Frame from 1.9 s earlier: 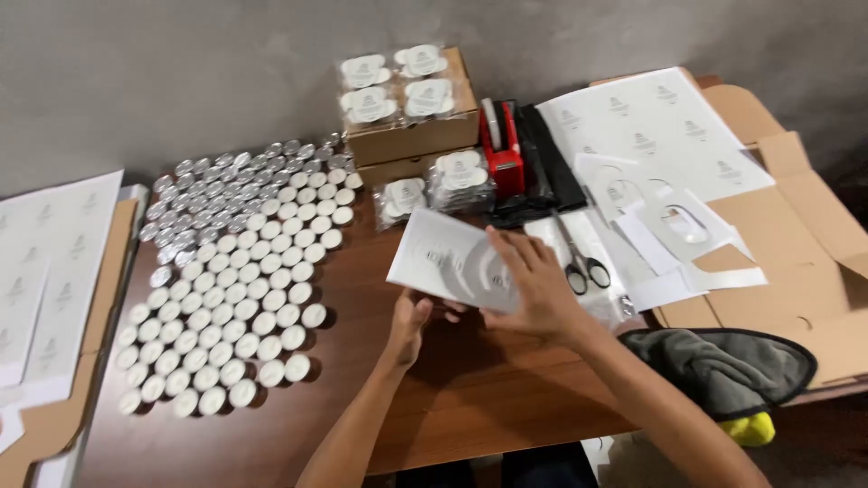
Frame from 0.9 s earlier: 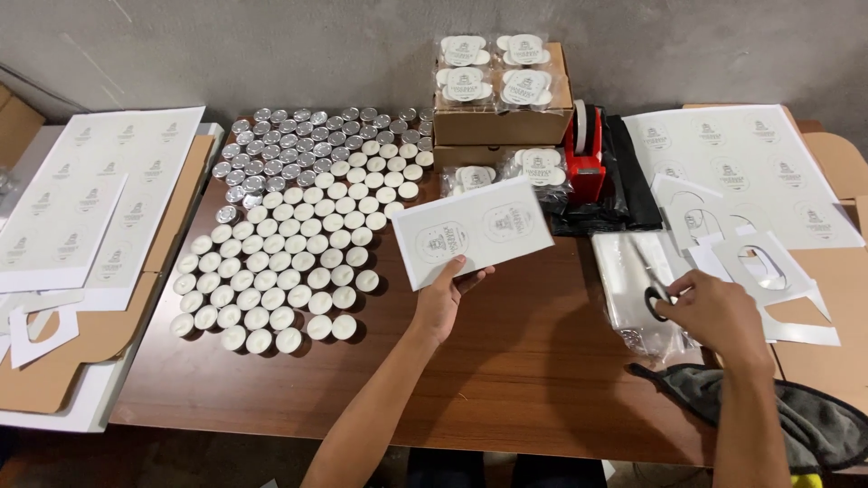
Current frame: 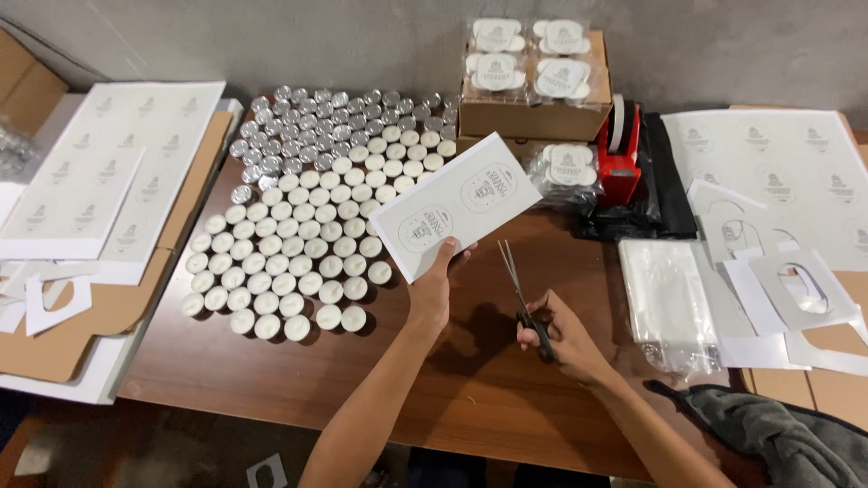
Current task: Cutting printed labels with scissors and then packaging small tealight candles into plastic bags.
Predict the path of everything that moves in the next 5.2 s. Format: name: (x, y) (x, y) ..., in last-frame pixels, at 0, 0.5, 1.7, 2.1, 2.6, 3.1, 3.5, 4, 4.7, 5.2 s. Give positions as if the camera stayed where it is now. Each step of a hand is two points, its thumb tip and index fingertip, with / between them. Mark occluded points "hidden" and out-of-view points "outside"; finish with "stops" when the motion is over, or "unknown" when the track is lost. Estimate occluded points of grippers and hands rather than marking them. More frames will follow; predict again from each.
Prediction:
black-handled scissors: (525, 308) (528, 310) (530, 310) (529, 305) (530, 306) (532, 303) (536, 300) (540, 297) (546, 291) (551, 291)
printed label sheet: (454, 207) (496, 227) (503, 232) (503, 234) (504, 235) (511, 241) (518, 246) (523, 250) (531, 253) (533, 256)
left hand: (456, 238)/(447, 226) (491, 260)/(477, 243) (497, 264)/(480, 244) (498, 266)/(483, 244) (500, 272)/(481, 251) (507, 278)/(493, 261) (516, 282)/(503, 264) (527, 282)/(515, 267) (532, 286)/(523, 271) (538, 294)/(522, 277)
right hand: (517, 332)/(525, 314) (520, 334)/(531, 319) (521, 331)/(533, 319) (522, 331)/(537, 321) (521, 331)/(538, 323) (522, 328)/(539, 322) (525, 322)/(543, 319) (526, 319)/(545, 317) (528, 312)/(544, 313) (533, 307)/(546, 309)

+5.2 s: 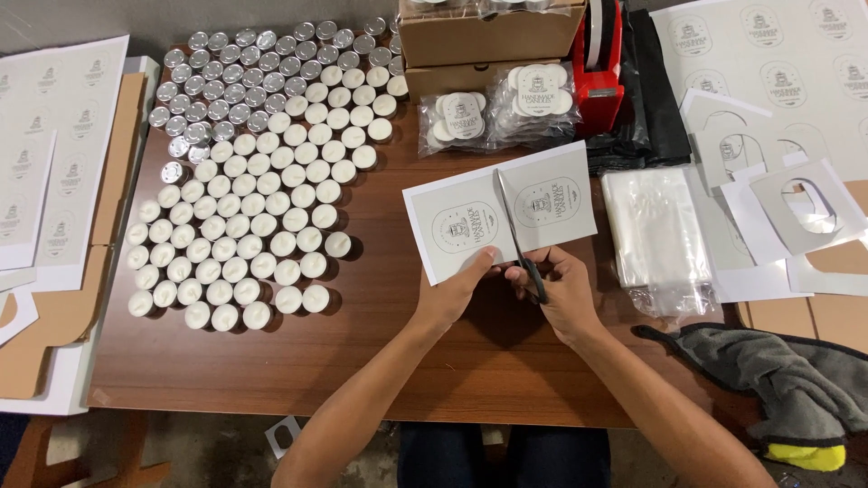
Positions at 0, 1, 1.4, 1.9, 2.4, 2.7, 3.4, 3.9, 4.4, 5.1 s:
black-handled scissors: (519, 248) (530, 236) (586, 218) (567, 218) (495, 277) (498, 277) (504, 271) (507, 267) (510, 266) (514, 269)
printed label sheet: (495, 211) (447, 215) (495, 244) (475, 219) (440, 209) (442, 216) (448, 215) (454, 220) stops
left hand: (504, 255)/(486, 237) (483, 255)/(472, 233) (504, 278)/(515, 253) (481, 235)/(489, 239) (461, 223)/(450, 216) (468, 232)/(449, 219) (476, 236)/(455, 214) (483, 239)/(462, 213) (485, 242)/(465, 213) (476, 239)/(462, 214)
right hand: (503, 267)/(519, 266) (510, 262)/(532, 253) (533, 243)/(560, 221) (532, 241)/(563, 223) (480, 310)/(493, 290) (482, 305)/(496, 289) (489, 297)/(501, 288) (494, 295)/(507, 283) (495, 292)/(510, 282) (500, 296)/(517, 280)

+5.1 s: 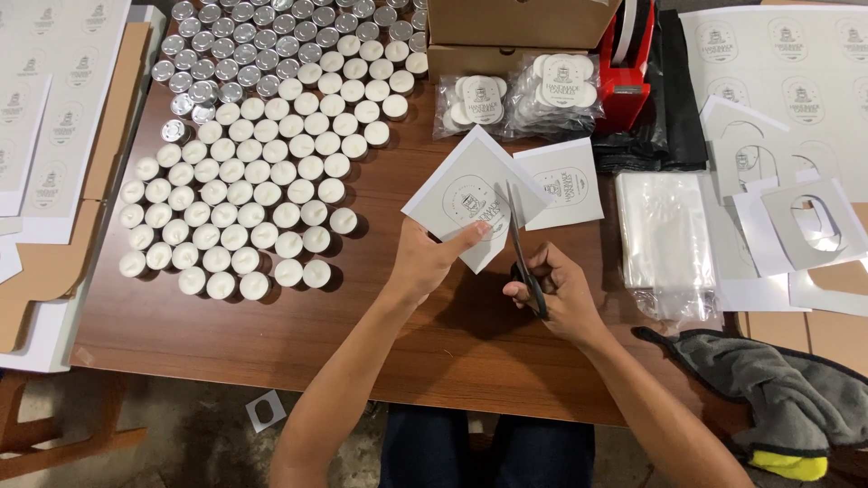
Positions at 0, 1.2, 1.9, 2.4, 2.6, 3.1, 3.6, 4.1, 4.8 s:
printed label sheet: (475, 199) (462, 204) (464, 207) (468, 209) (471, 211) (472, 215) (473, 214) (480, 223) (485, 227)
left hand: (492, 225)/(478, 199) (484, 230)/(483, 221) (485, 231)/(483, 223) (486, 239)/(485, 227) (488, 242)/(487, 230) (493, 243)/(489, 231) (494, 243)/(492, 228) (502, 252)/(499, 239) (499, 258)/(495, 240)

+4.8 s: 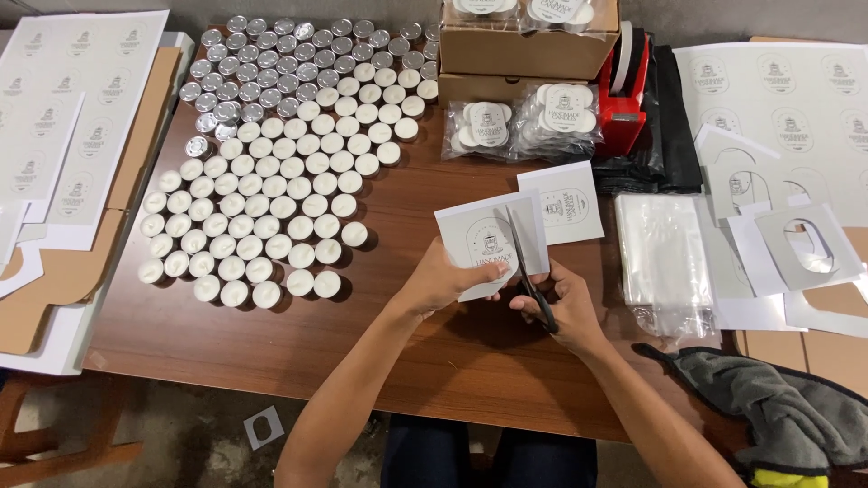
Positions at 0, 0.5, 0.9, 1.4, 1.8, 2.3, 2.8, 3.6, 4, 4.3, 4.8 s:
black-handled scissors: (526, 278) (520, 282) (533, 287) (538, 280) (539, 281) (537, 282) (538, 285) (540, 288) (539, 292) stops
printed label sheet: (491, 241) (472, 229) (462, 230) (488, 252) (491, 254) (491, 256) (490, 257) (491, 267) (489, 271) stops
left hand: (505, 271)/(501, 254) (488, 234)/(481, 225) (484, 234)/(477, 226) (507, 259)/(503, 251) (511, 262)/(506, 252) (504, 267)/(502, 252) (501, 270)/(499, 260) (501, 281)/(499, 272) (502, 285)/(497, 277) (500, 284)/(493, 278) (498, 295)/(493, 285)
right hand: (505, 300)/(529, 288) (507, 310)/(527, 294) (527, 315)/(539, 303) (527, 311)/(542, 289) (525, 311)/(540, 286) (524, 311)/(541, 288) (530, 309)/(547, 286) (538, 320)/(552, 295) (533, 325)/(551, 296) stops

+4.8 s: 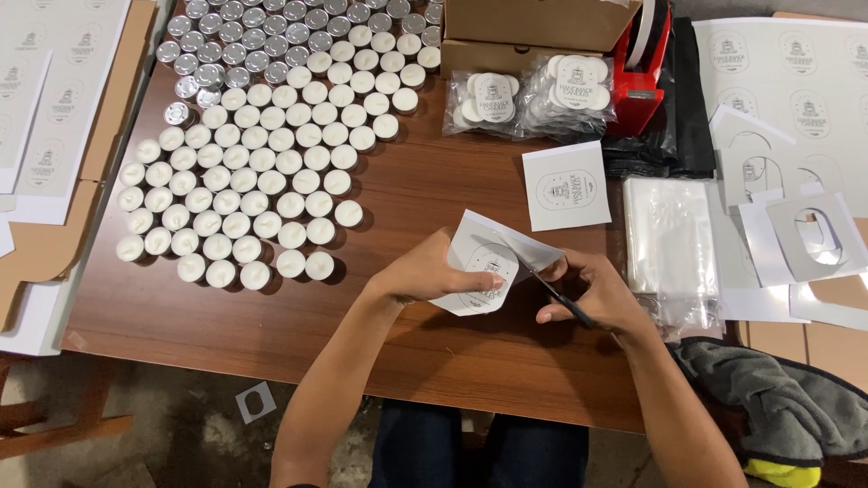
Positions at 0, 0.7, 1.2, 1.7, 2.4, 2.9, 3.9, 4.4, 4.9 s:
black-handled scissors: (545, 285) (551, 260) (537, 259) (536, 262) (538, 264) stops
printed label sheet: (488, 260) (502, 229) (492, 217) (486, 218) (480, 223) stops
left hand: (501, 282)/(495, 271) (471, 208)/(490, 221) (522, 223)/(507, 229) (516, 224)/(494, 221) (516, 238)/(503, 215) (517, 238)/(506, 217) (514, 246)/(506, 218) (507, 251)/(503, 219) (508, 256)/(506, 225)
right hand: (536, 314)/(551, 282) (535, 291)/(559, 263) (516, 278)/(542, 267) (522, 284)/(547, 266) (526, 292)/(552, 269) (523, 295)/(548, 274) (528, 297)/(551, 277) stops

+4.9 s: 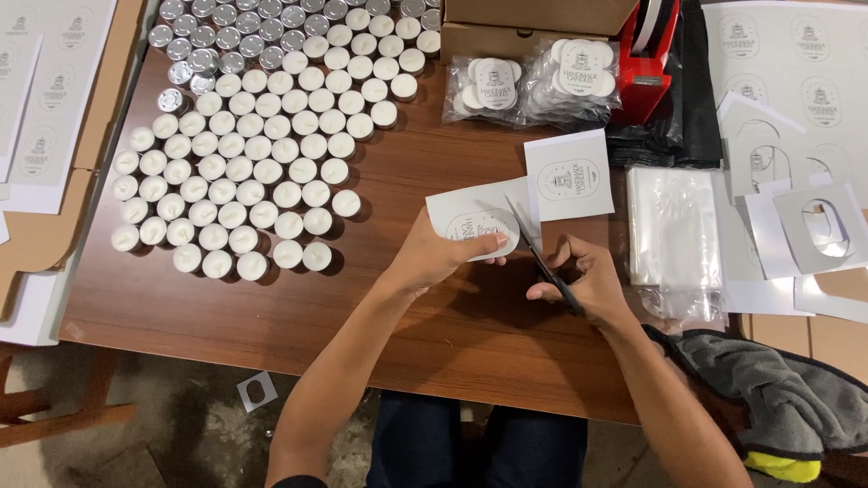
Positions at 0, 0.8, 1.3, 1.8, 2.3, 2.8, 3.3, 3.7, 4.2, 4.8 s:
printed label sheet: (480, 220) (478, 231) (481, 229) (480, 235) (495, 203) (485, 209) (490, 208) (488, 205) (489, 206) (494, 207)
left hand: (507, 247)/(506, 216) (500, 257)/(503, 228) (502, 257)/(504, 226) (496, 259)/(499, 230) (523, 215)/(508, 224) (520, 218)/(509, 229) (520, 222)/(511, 232) (513, 222)/(507, 233) (509, 231)/(505, 236) (511, 236)/(507, 238)
right hand: (530, 291)/(551, 269) (535, 296)/(556, 271) (535, 297)/(555, 273) (538, 302)/(557, 274) (519, 277)/(546, 260) (518, 287)/(542, 267) (527, 283)/(553, 264) (523, 288)/(550, 272) (527, 294)/(549, 268) (532, 293)/(557, 268)

